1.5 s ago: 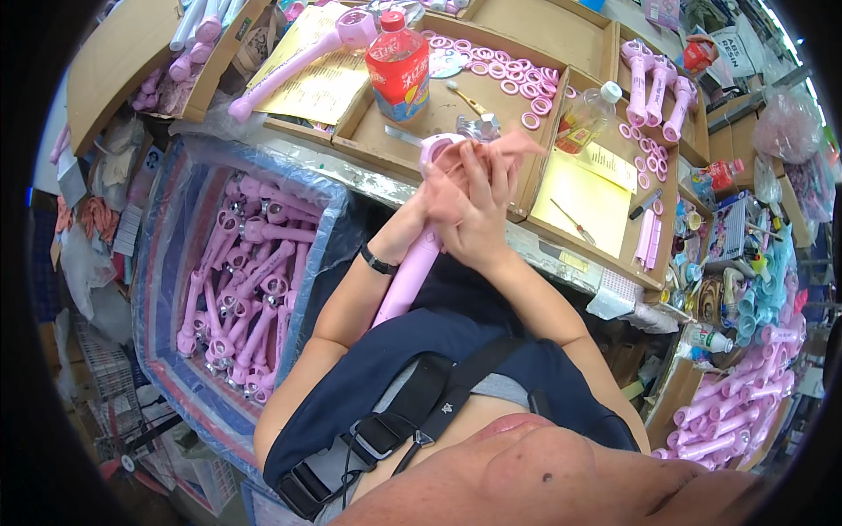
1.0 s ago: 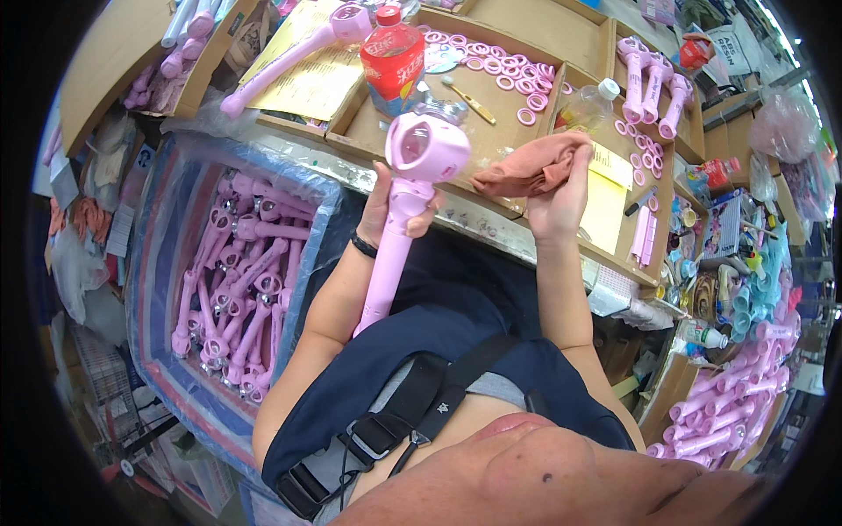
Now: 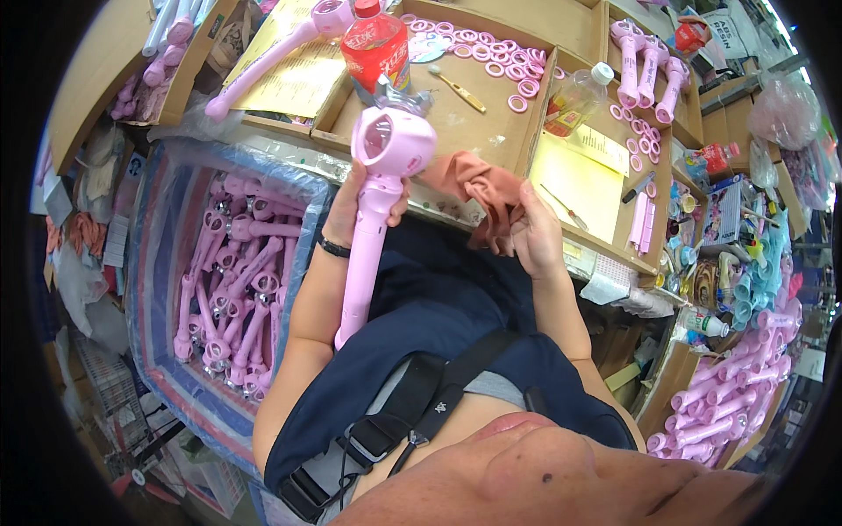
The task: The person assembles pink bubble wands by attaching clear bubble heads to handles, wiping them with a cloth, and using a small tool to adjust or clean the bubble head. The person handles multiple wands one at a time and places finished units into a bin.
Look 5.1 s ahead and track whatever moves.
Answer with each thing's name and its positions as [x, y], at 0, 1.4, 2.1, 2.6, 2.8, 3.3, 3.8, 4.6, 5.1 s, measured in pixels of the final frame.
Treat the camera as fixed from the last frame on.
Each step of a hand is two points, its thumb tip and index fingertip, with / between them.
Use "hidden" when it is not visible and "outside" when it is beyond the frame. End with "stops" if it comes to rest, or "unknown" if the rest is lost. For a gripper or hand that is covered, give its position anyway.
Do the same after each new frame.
pink wand with silver crown: [375, 213] [438, 234] [429, 231] [410, 273] [433, 245] [422, 255] [442, 214] [440, 233] [426, 220]
salmon-orange cloth: [482, 192] [435, 152] [496, 191] [451, 185] [483, 162] [471, 189] [487, 169] [445, 144] [533, 174]
left hand: [349, 155]/[408, 162] [467, 240]/[444, 170] [461, 221]/[439, 155] [459, 235]/[442, 160] [457, 242]/[443, 169] [458, 247]/[442, 169] [456, 232]/[421, 158] [466, 247]/[442, 161] [445, 211]/[451, 170]
right hand: [521, 181]/[488, 177] [506, 164]/[457, 146] [450, 196]/[465, 154] [452, 195]/[452, 171] [463, 205]/[454, 188] [458, 223]/[447, 209] [466, 210]/[495, 169] [515, 143]/[462, 145] [478, 197]/[481, 158]

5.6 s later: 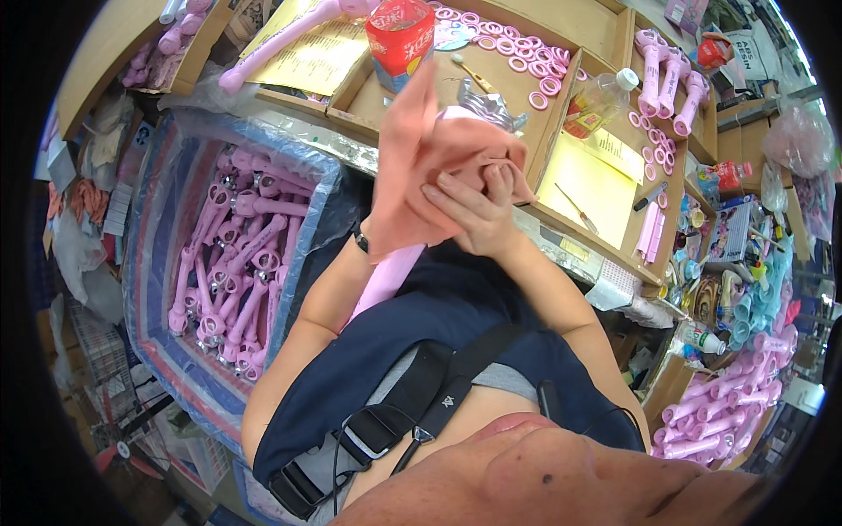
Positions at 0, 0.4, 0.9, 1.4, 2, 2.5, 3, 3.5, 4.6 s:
pink wand with silver crown: [400, 258] [427, 218] [419, 206] [305, 145] [308, 146] [345, 173] [424, 230] [437, 235] [439, 246]
salmon-orange cloth: [432, 164] [487, 158] [502, 186] [478, 191] [429, 259] [483, 153] [475, 125] stops
thin metal scraping blade: hidden hidden hidden hidden hidden hidden hidden [575, 229] [549, 180]
left hand: [434, 167]/[444, 136] [418, 154]/[468, 191] [401, 144]/[467, 174] [222, 139]/[271, 92] [227, 146]/[275, 96] [315, 132]/[364, 132] [433, 197]/[463, 206] [442, 206]/[467, 203] [460, 221]/[459, 181]
right hand: [445, 207]/[431, 187] [500, 193]/[483, 161] [515, 177]/[485, 158] [508, 201]/[478, 188] [463, 214]/[430, 208] [521, 122]/[505, 107] [555, 256]/[562, 246] [569, 237]/[577, 227] [552, 200]/[560, 188]

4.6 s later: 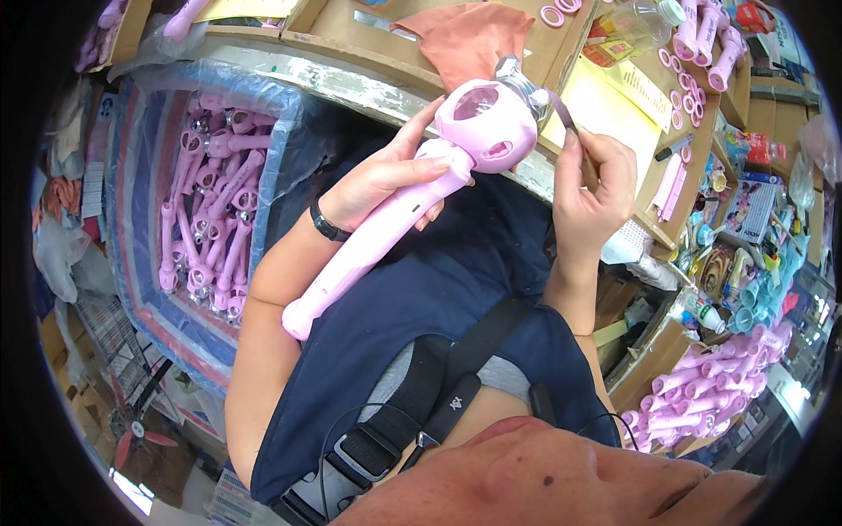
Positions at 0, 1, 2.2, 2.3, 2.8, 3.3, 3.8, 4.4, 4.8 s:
pink wand with silver crown: [418, 192] [418, 201] [409, 184] [409, 184] [356, 163] [365, 156] [387, 168] [394, 165] [392, 157]
salmon-orange cloth: [466, 45] [466, 45] [466, 45] [466, 45] [485, 68] [474, 63] [525, 83] [494, 100] [472, 146]
thin metal scraping blade: [564, 117] [498, 174] [554, 191] [554, 191] hidden hidden hidden hidden hidden
left hand: [444, 163]/[448, 107] [461, 179]/[454, 108] [411, 148]/[443, 124] [411, 148]/[444, 123] [379, 142]/[369, 92] [389, 129]/[388, 85] [429, 154]/[423, 91] [437, 142]/[425, 82] [425, 156]/[424, 80]
right hand: [567, 142]/[580, 130] [522, 183]/[521, 171] [562, 195]/[564, 191] [560, 196]/[563, 192] [517, 47]/[534, 41] [507, 70]/[512, 70] [582, 54]/[567, 48] [474, 118]/[482, 109] [503, 101]/[500, 96]

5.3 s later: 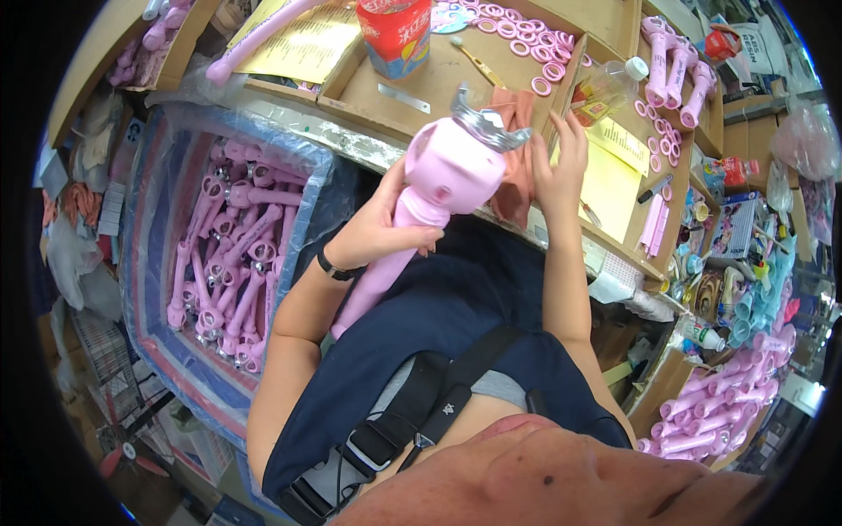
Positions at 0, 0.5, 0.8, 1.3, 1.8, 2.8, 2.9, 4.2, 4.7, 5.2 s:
pink wand with silver crown: [416, 224] [395, 228] [426, 266] [432, 253] stops
salmon-orange cloth: [514, 164] [530, 133] stops
thin metal scraping blade: hidden [547, 239] [570, 250] [541, 199] [526, 174] [514, 177] [547, 158] [536, 173] [502, 184] [512, 178]
left hand: [433, 232]/[425, 153] [417, 164]/[470, 184] [444, 194]/[491, 204] [445, 181]/[483, 199] [440, 180]/[479, 203] [442, 181]/[479, 202] [443, 181]/[480, 203] [443, 169]/[484, 199] stops
right hand: [539, 139]/[553, 117] [546, 256]/[557, 239] [570, 253]/[574, 249] [542, 202]/[549, 194] [534, 189]/[541, 180] [522, 186]/[525, 180] [549, 175]/[558, 167] [526, 186]/[532, 181] stops

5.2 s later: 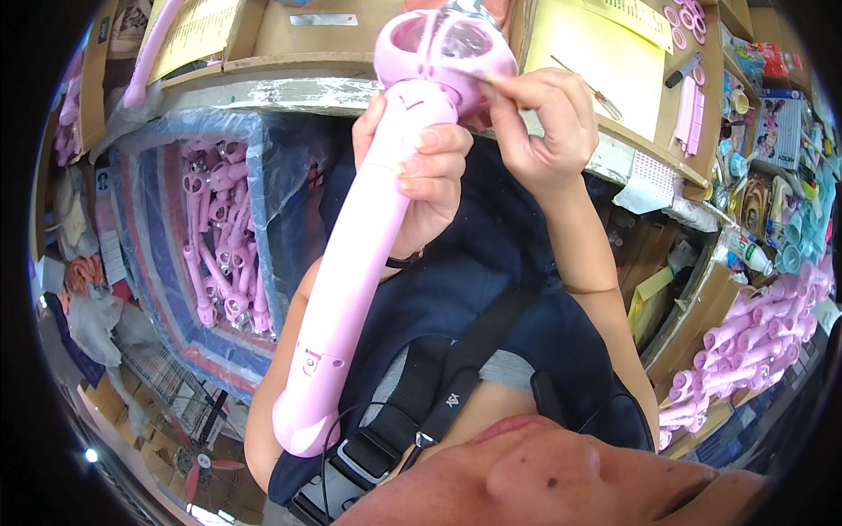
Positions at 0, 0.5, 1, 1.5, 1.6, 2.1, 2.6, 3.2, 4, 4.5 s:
thin metal scraping blade: [471, 75] [487, 60] [534, 37] [468, 76] [492, 63] [488, 79] [471, 86] [474, 93] [482, 82] [489, 84]
left hand: [371, 92]/[432, 118] [369, 96]/[427, 123] [368, 96]/[427, 126] [368, 98]/[438, 121] [368, 98]/[432, 121] [375, 98]/[455, 118] [379, 99]/[442, 121] [385, 98]/[453, 115] stops
right hand: [499, 87]/[506, 79] [507, 79]/[512, 68] [530, 68]/[536, 55] [495, 89]/[500, 79] [500, 87]/[503, 77] [505, 96]/[500, 86] [513, 88]/[513, 80] [512, 95]/[512, 85] [512, 97]/[512, 87] [527, 88]/[527, 79]

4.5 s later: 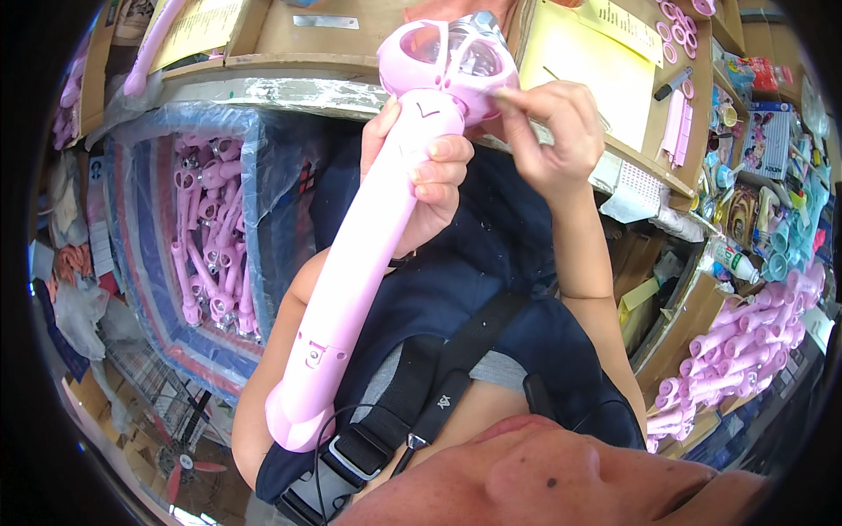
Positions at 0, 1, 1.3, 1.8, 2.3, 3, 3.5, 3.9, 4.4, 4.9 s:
thin metal scraping blade: [483, 91] [503, 92] [521, 83] [484, 105] [519, 82] [495, 86] [507, 86] [479, 95] [483, 100] [527, 76]
right hand: [519, 96]/[520, 87] [520, 111]/[524, 100] [517, 97]/[520, 88] [507, 106]/[512, 99] [517, 105]/[520, 97] [519, 99]/[522, 90] [516, 103]/[521, 93] [510, 107]/[512, 97] [517, 103]/[521, 95] [536, 92]/[545, 85]

